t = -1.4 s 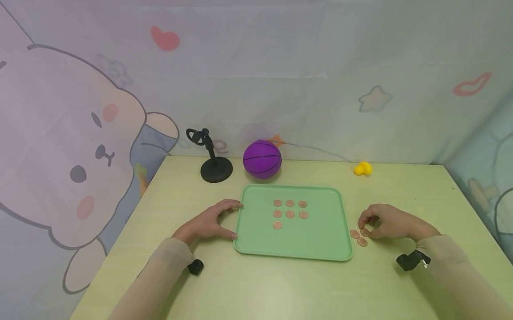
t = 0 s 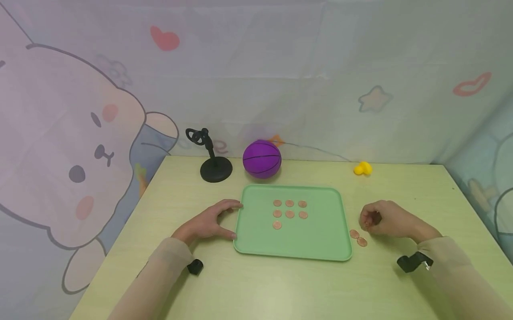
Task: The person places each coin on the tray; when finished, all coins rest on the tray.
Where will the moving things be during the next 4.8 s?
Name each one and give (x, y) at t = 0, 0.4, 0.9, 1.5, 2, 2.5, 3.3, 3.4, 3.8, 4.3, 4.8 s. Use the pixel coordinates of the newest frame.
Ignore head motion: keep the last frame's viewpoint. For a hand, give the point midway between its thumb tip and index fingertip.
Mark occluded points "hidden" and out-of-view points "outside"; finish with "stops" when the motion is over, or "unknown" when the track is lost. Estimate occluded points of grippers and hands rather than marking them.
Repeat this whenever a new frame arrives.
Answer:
copper coin: (367, 227) (366, 227) (367, 226) (344, 214) (316, 217) (297, 224) (293, 225) stops
right hand: (358, 224) (354, 224) (355, 223) (335, 213) (310, 215) (292, 221) (290, 223) (290, 223) (288, 222) (286, 222) (297, 218)

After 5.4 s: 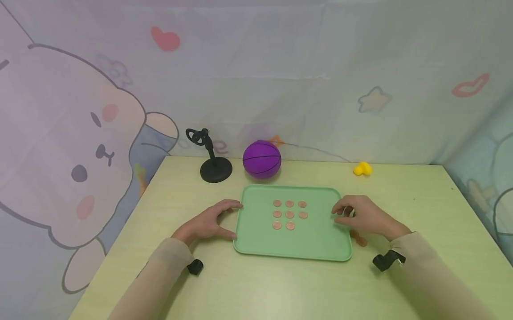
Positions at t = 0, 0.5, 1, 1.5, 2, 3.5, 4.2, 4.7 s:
copper coin: (354, 234) (354, 234) (353, 233) (354, 228) (355, 226) (358, 223) (361, 223) (350, 214)
right hand: (327, 215) (345, 223) (345, 228) (345, 224) (345, 224) (347, 220) (349, 221) (341, 212)

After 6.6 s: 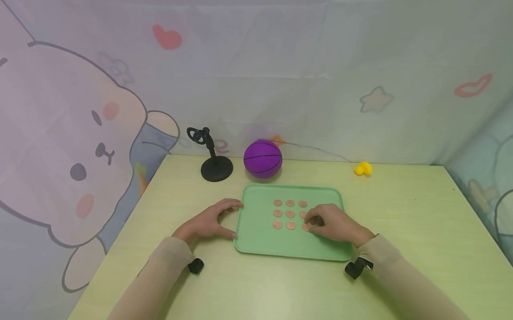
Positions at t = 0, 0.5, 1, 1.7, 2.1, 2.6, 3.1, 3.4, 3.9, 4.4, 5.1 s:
right hand: (302, 223) (301, 223) (301, 222) (315, 219) (343, 226) (351, 232) stops

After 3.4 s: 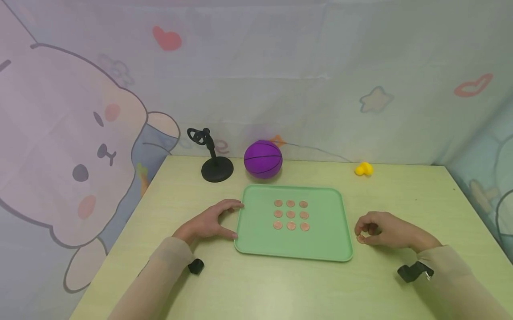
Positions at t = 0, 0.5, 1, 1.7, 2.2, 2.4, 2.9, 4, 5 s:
copper coin: (361, 239) (360, 239) (362, 238) (360, 235) (361, 230) (361, 229) (361, 228) (324, 222) (283, 236)
right hand: (351, 233) (351, 234) (352, 233) (350, 230) (350, 226) (350, 225) (349, 224) (318, 220) (281, 233)

